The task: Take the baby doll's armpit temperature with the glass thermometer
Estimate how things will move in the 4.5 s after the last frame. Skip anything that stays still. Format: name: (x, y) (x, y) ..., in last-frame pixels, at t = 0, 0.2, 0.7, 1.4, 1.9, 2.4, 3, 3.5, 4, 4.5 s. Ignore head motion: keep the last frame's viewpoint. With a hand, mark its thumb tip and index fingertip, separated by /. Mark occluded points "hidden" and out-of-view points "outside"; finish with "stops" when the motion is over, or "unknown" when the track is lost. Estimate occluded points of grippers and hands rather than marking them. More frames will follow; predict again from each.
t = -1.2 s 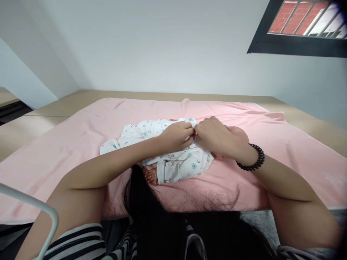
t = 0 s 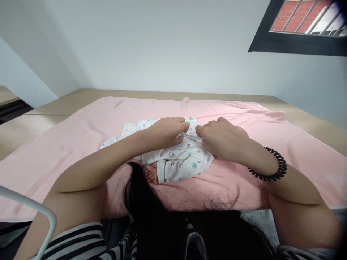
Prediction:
left hand: (179, 136)/(181, 136) (179, 134)/(179, 136) (176, 137)/(175, 139) (182, 130)/(177, 136) (180, 131)/(175, 139) (177, 137)/(176, 143) (179, 146)/(186, 133) (160, 131)/(159, 137) (166, 131)/(161, 134) (164, 130)/(162, 136)
right hand: (213, 138)/(209, 141) (214, 140)/(208, 143) (213, 137)/(208, 140) (214, 142)/(210, 147) (211, 142)/(208, 148) (211, 142)/(208, 147) (218, 144)/(213, 152) (217, 138)/(215, 142) (220, 139)/(213, 145) (220, 142)/(212, 146)

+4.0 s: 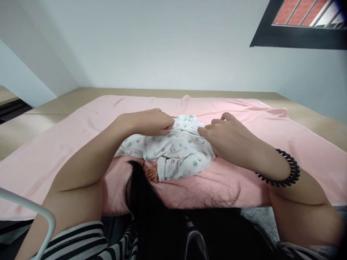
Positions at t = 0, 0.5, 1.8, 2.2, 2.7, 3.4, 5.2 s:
right hand: (221, 136)/(214, 142) (221, 140)/(213, 144) (220, 140)/(213, 145) (220, 140)/(213, 146) (216, 141)/(212, 146) (207, 141)/(209, 147) unknown

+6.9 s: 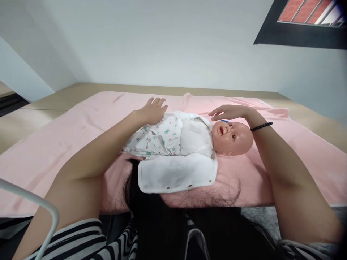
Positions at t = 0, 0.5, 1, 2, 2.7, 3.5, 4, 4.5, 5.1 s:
glass thermometer with blue end: (226, 121) (230, 121) (222, 121) (200, 123) hidden hidden hidden hidden hidden
left hand: (163, 114)/(166, 107) (190, 129)/(189, 125) (190, 133)/(191, 128) (191, 134)/(191, 131) (191, 133)/(190, 131) (191, 132)/(193, 129) (176, 112)/(176, 113) (175, 111)/(172, 117) (176, 112)/(174, 116)
right hand: (211, 118)/(209, 117) (237, 124)/(242, 124) unknown

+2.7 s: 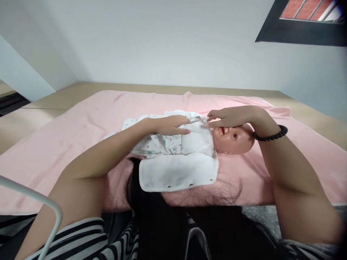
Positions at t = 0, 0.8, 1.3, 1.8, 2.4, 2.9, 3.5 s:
left hand: (192, 132)/(191, 130) (192, 131)/(194, 128) (177, 111)/(177, 112) (176, 110)/(173, 116) (177, 111)/(175, 115) (173, 109)/(171, 100) (167, 97)/(170, 92)

